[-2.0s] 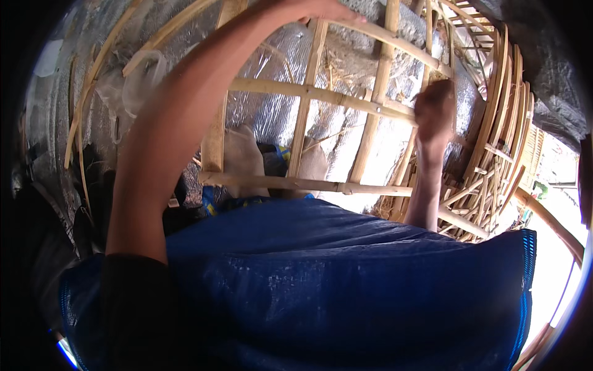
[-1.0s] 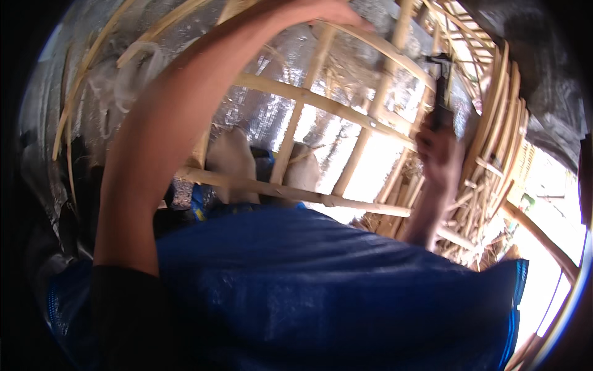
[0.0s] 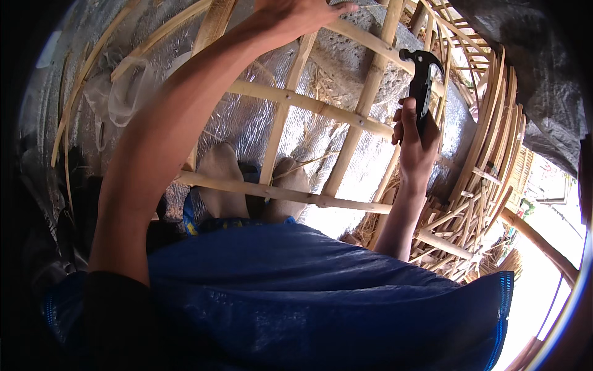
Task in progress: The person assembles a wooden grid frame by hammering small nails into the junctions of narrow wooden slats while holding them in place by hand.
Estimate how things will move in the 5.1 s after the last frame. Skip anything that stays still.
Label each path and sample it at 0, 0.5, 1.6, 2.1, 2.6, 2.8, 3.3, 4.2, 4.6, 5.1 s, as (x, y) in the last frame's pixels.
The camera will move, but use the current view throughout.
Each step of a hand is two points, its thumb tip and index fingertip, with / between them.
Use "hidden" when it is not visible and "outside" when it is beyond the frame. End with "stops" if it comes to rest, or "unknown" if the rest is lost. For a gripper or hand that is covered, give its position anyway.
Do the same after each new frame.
black claw hammer: (421, 85) (418, 72) (469, 75) (418, 72) (409, 68) (501, 104) (445, 78) (440, 79) (471, 141) (433, 110)
bamboo slat grid frame: (324, 109) (331, 109) (336, 110) (334, 108) (338, 110) (329, 106) (334, 108) (335, 109) (344, 73) (302, 58)
left hand: (351, 4)/(303, 7) (332, 3)/(312, 11) (330, 5)/(314, 11) (333, 3)/(318, 12) (330, 9)/(319, 15) (319, 3)/(307, 13) outside/(314, 6) (331, 3)/(309, 12) outside/(283, 8) outside
right hand: (407, 98)/(399, 118) (427, 83)/(406, 94) (457, 87)/(434, 114) (425, 85)/(411, 117) (420, 85)/(406, 110) (475, 102)/(442, 97) (454, 98)/(427, 123) (451, 92)/(427, 113) (470, 155)/(438, 163) (415, 115)/(404, 130)

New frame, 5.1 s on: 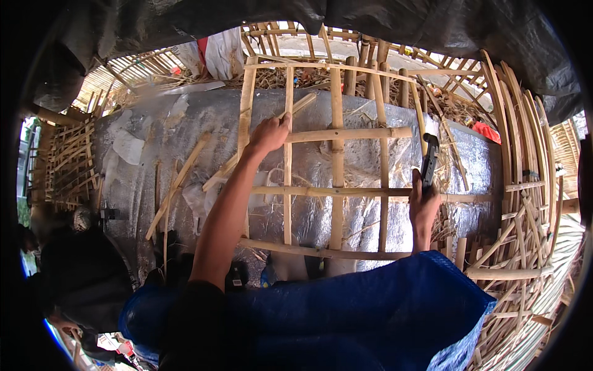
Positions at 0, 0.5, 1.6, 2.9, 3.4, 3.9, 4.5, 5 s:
black claw hammer: (429, 162) (400, 166) (421, 170) (422, 114) (424, 118) stops
left hand: (287, 122)/(281, 123) (305, 139)/(291, 112) (390, 183)/(372, 128) (371, 199)/(345, 128) (375, 192)/(372, 129) (372, 195)/(373, 134) stops
right hand: (415, 174)/(415, 189) (394, 180)/(404, 185) (408, 180)/(407, 184) (395, 121)/(407, 129) (397, 121)/(411, 137) (395, 118)/(406, 132) (406, 116)/(410, 133) (412, 133)/(413, 141)

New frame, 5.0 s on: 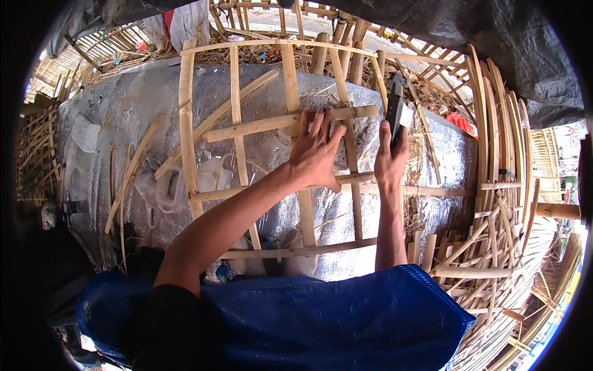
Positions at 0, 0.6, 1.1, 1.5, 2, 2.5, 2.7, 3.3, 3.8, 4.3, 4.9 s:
black claw hammer: (396, 107) (357, 98) (373, 100) (435, 177) (413, 186) (408, 185) (408, 186) (397, 189) stops
left hand: (335, 187)/(338, 124) (340, 175)/(328, 114) (187, 171)/(179, 119) (205, 203)/(186, 159) (205, 156)/(196, 163) (197, 166)/(184, 145) (194, 174)/(180, 149) (187, 161)/(186, 158) (186, 176)/(187, 162) (189, 184)/(190, 170) (185, 172)/(182, 156)
right hand: (384, 122)/(385, 130) (357, 115)/(373, 101) (371, 117)/(380, 109) (423, 190)/(423, 183) (402, 202)/(405, 196) (402, 196)/(397, 196) (399, 196)/(395, 193) (393, 199)/(383, 202) (393, 197)/(383, 201) (393, 195)/(381, 204) (390, 197)/(380, 208)

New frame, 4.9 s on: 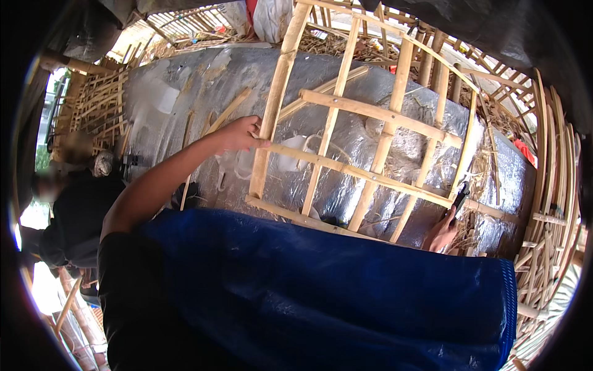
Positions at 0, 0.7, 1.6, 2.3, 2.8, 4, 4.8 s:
left hand: (270, 143)/(267, 129) (443, 221)/(468, 153) (426, 206)/(458, 163) (434, 212)/(463, 163) (441, 209)/(460, 154) (432, 207)/(462, 156) (467, 194)/(481, 174)

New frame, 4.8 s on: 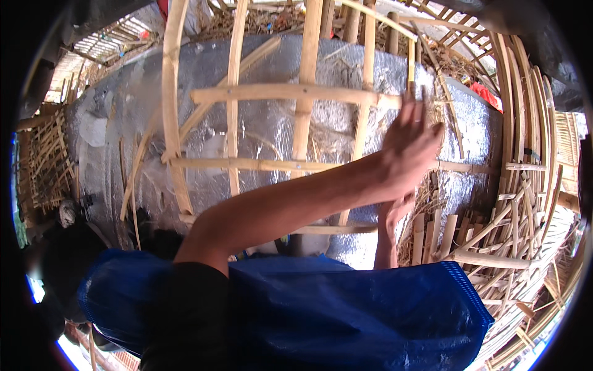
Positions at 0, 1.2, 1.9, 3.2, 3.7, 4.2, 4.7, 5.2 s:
black claw hammer: hidden hidden (412, 163) (411, 93) (400, 98) (424, 80) (416, 97) (447, 56)
left hand: (415, 162)/(429, 136) (431, 236)/(448, 210) (387, 167)/(408, 107) (380, 174)/(377, 152) (384, 174)/(378, 152) (384, 177)/(374, 155) (387, 179)/(379, 153) (385, 174)/(375, 152)
right hand: (408, 173)/(396, 181) (403, 173)/(394, 182) (408, 174)/(395, 185) (417, 110)/(425, 102) (400, 115)/(413, 138) (433, 73)/(434, 101) (432, 78)/(430, 105) (449, 59)/(445, 86)

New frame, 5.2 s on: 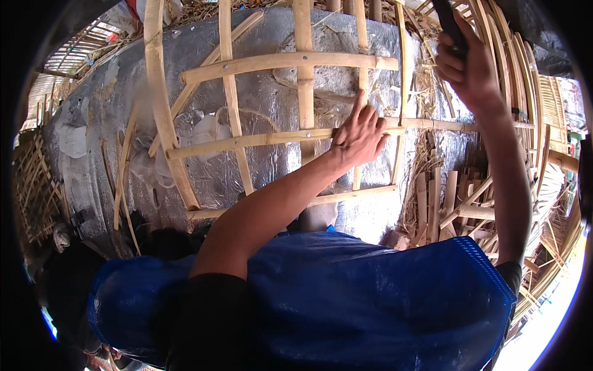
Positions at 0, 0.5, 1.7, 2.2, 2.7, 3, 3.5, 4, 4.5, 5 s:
black claw hammer: (447, 20) (413, 59) (422, 48) (467, 82) (561, 182) hidden hidden hidden (496, 181) (429, 144)
bamboo slat grid frame: (302, 98) (301, 101) (310, 101) (296, 96) (468, 145) (461, 141) (464, 179) (451, 162) (363, 62) (286, 81)
left hand: (387, 136)/(374, 116) (388, 138)/(376, 119) (330, 7)/(291, 7) outside/(311, 4) unknown
right hand: (448, 23)/(447, 47) (419, 54)/(425, 75) (422, 61)/(422, 86) (471, 105)/(453, 127) (555, 213)/(530, 195) (575, 234)/(555, 218) (573, 236)/(559, 227) (570, 249)/(562, 228) (476, 169)/(466, 177) (407, 148)/(401, 157)

